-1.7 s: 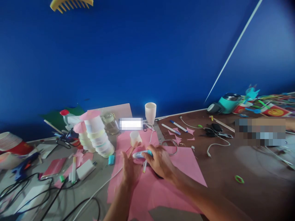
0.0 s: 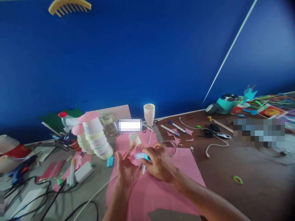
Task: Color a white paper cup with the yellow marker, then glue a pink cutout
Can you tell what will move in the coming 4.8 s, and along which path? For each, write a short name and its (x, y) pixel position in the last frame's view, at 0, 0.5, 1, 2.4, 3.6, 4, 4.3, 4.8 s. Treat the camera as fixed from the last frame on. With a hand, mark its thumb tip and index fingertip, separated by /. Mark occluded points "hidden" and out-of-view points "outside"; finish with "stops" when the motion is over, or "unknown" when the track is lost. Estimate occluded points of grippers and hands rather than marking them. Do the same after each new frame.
clear glue tube with blue end: (142, 156) (143, 155) (142, 158) (136, 161) (133, 163) (135, 163) (137, 166) (141, 157)
round pink paper cutout: (136, 157) (137, 155) hidden (131, 163) hidden (133, 162) (132, 163) (137, 157)
right hand: (140, 156)/(141, 155) (141, 154)/(141, 154) (140, 157)/(140, 156) (140, 161)/(136, 159) (138, 165)/(131, 161) (137, 166)/(135, 164) (140, 167)/(135, 165) (142, 159)/(139, 156)

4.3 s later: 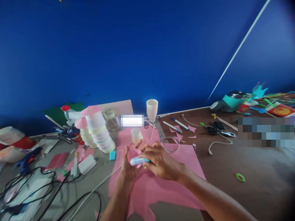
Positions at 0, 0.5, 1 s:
clear glue tube with blue end: (139, 161) (143, 152) (144, 152)
round pink paper cutout: (134, 158) (139, 152) (138, 151)
right hand: (142, 162)/(137, 159) (145, 154)/(141, 151) (145, 153)/(142, 151)

